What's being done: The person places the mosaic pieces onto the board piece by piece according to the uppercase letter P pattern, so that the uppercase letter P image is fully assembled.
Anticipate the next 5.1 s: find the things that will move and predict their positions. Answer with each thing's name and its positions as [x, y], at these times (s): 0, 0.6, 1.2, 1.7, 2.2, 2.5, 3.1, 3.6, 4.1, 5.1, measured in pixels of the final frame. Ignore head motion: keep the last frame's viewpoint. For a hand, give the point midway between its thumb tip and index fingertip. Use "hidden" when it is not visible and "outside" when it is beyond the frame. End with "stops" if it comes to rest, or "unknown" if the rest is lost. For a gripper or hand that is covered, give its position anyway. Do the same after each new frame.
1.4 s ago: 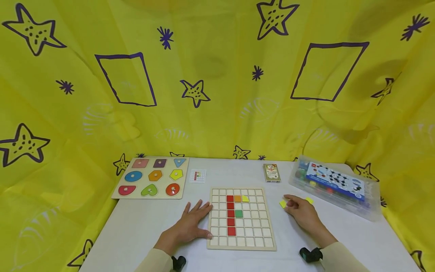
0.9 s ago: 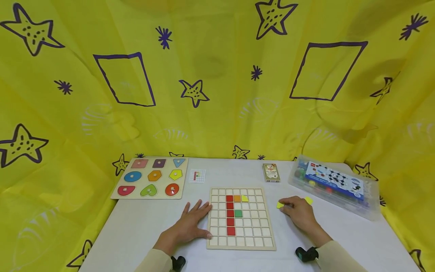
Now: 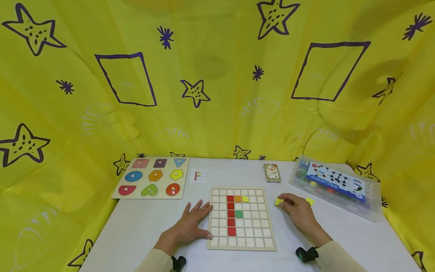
yellow quarter-circle mosaic piece: [279, 202] [266, 198] [249, 211] [247, 214] stops
yellow square mosaic piece: [310, 201] [310, 201] [310, 201] [310, 201] [310, 201] [310, 201] [310, 201] [310, 201] [304, 202] [294, 196]
right hand: [283, 201] [270, 197] [252, 210] [250, 213] [250, 211] [251, 209] [289, 198] [314, 200] [310, 203] [300, 198]

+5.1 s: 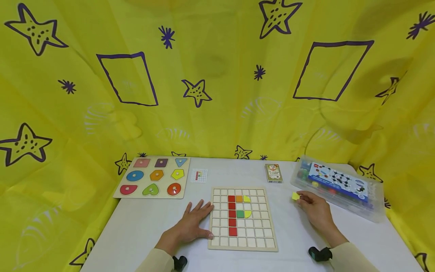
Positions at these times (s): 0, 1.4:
yellow square mosaic piece: [296, 196] [257, 196]
right hand: [302, 198] [263, 197]

